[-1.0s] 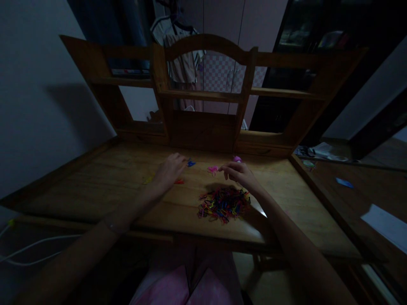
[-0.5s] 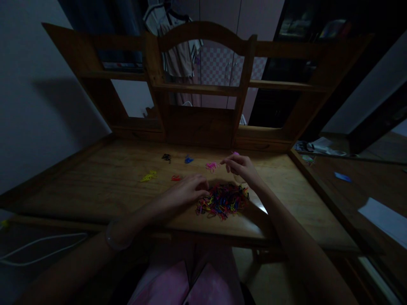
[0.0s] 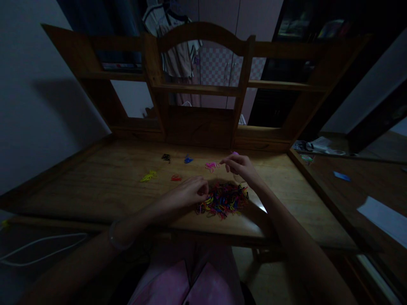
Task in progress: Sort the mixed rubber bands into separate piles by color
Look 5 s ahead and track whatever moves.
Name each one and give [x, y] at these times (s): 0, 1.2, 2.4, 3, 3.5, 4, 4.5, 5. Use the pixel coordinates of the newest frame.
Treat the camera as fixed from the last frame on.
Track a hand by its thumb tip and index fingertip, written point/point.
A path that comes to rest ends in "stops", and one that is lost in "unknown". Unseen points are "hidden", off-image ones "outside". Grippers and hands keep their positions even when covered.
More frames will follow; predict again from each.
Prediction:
yellow rubber band: hidden [208, 187] [208, 187] [209, 183] [177, 178] [151, 174] hidden hidden
black rubber band: hidden hidden hidden [210, 186] [216, 178] [217, 174] [217, 173] [215, 156]
left hand: [208, 196]/[207, 195] [207, 189]/[211, 190] [210, 190]/[209, 193] [211, 184]/[209, 183] [181, 171]/[180, 172] [152, 172]/[152, 169] [185, 164]/[183, 164] [207, 170]/[208, 177]
right hand: [226, 160]/[222, 165] [224, 161]/[221, 166] [225, 161]/[221, 166] [214, 181]/[213, 181] [216, 176]/[217, 177] [217, 172]/[217, 174] [217, 170]/[217, 174] [211, 151]/[211, 154]

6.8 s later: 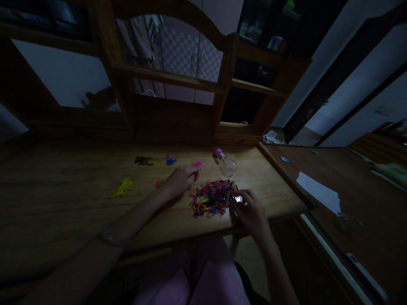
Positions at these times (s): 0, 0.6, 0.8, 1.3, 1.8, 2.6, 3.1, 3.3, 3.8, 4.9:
bunch of blue rubber bands: hidden [231, 200] [232, 200] [239, 197] [222, 199] [223, 194] [231, 197] [224, 208] [216, 209] [212, 178]
left hand: [193, 177]/[194, 181] [193, 177]/[195, 182] [193, 177]/[195, 182] [193, 178]/[195, 182] [192, 178]/[196, 183] [193, 178]/[196, 183] [193, 179]/[195, 183] [192, 179]/[196, 184] [193, 179]/[196, 184] [196, 183]/[199, 188]
right hand: [236, 202]/[232, 194] [232, 202]/[230, 198] [234, 201]/[232, 199] [242, 200]/[242, 198] [227, 202]/[224, 202] [225, 196]/[223, 197] [232, 199]/[232, 198] [228, 211]/[226, 209] [221, 215]/[215, 211] [212, 179]/[214, 178]

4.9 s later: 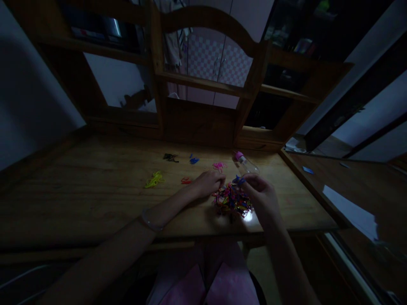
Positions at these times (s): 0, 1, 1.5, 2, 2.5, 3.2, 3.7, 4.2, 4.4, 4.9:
bunch of blue rubber bands: [238, 180] [192, 160] stops
bunch of red rubber bands: hidden hidden hidden hidden [249, 196] [248, 197] [247, 199] [241, 203] [240, 201] [237, 201]
left hand: [219, 183]/[221, 189] [219, 182]/[220, 189] [223, 183]/[228, 184] [226, 190]/[230, 190] stops
right hand: [239, 181]/[241, 180] [210, 151]/[207, 151] [254, 191]/[249, 184] [258, 199]/[253, 193] [253, 199]/[249, 198] [251, 198]/[249, 198] [251, 203]/[246, 199] [251, 202]/[247, 200] [246, 203]/[242, 201] [244, 206]/[239, 201]

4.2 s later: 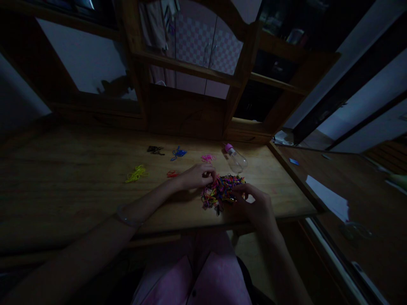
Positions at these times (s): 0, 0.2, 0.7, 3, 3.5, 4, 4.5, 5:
bunch of red rubber bands: [228, 194] [227, 192] [224, 193] [174, 167] [168, 172] [171, 178] stops
right hand: [237, 193]/[234, 191] [233, 194]/[229, 192] [231, 197]/[226, 192] [177, 162]/[173, 161] [171, 169]/[166, 169] [174, 153]/[169, 157] [235, 164]/[231, 164] [232, 184]/[224, 180]

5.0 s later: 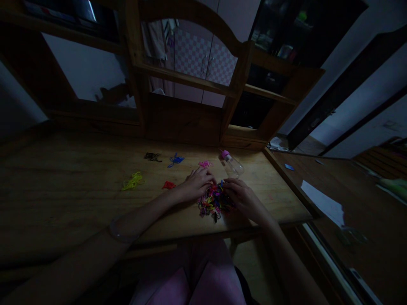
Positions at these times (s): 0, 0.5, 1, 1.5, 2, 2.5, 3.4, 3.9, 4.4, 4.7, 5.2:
bunch of pink rubber bands: hidden hidden [226, 186] [224, 187] hidden hidden [211, 190] [222, 182] [218, 183] [217, 183] [206, 164]
red rubber band: hidden hidden hidden hidden hidden hidden hidden hidden [217, 180] [215, 172] [198, 155]
left hand: [212, 184]/[216, 185] [213, 184]/[212, 185] [213, 182]/[215, 181] [219, 183]/[217, 181] [209, 165]/[210, 172] [208, 164]/[210, 172] [207, 164]/[209, 172] [219, 178]/[218, 178] [219, 180]/[216, 179] [215, 173]/[213, 173] [199, 154]/[198, 154]
right hand: [229, 191]/[221, 187] [231, 189]/[225, 187] [229, 187]/[223, 184] [220, 187]/[216, 184] [208, 197]/[204, 198] [204, 200]/[198, 200] [216, 189]/[213, 189] [219, 183]/[219, 182] [217, 185]/[216, 181] [219, 183]/[217, 180] [211, 161]/[207, 161]

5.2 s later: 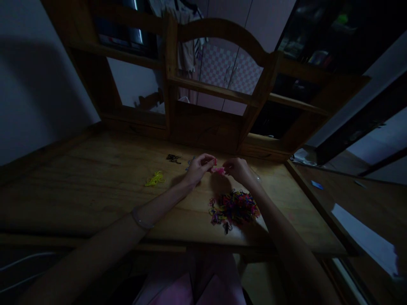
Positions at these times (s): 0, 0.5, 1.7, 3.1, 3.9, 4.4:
small clump of red rubber bands: hidden hidden hidden hidden [249, 207] [193, 187]
left hand: [217, 160]/[215, 160] [210, 162]/[209, 163] [237, 204]/[235, 206] [252, 223]/[251, 225] [254, 207]/[245, 203] [191, 185]/[187, 184]
right hand: [227, 168]/[223, 167] [256, 154]/[253, 160] [268, 159]/[265, 167] stops

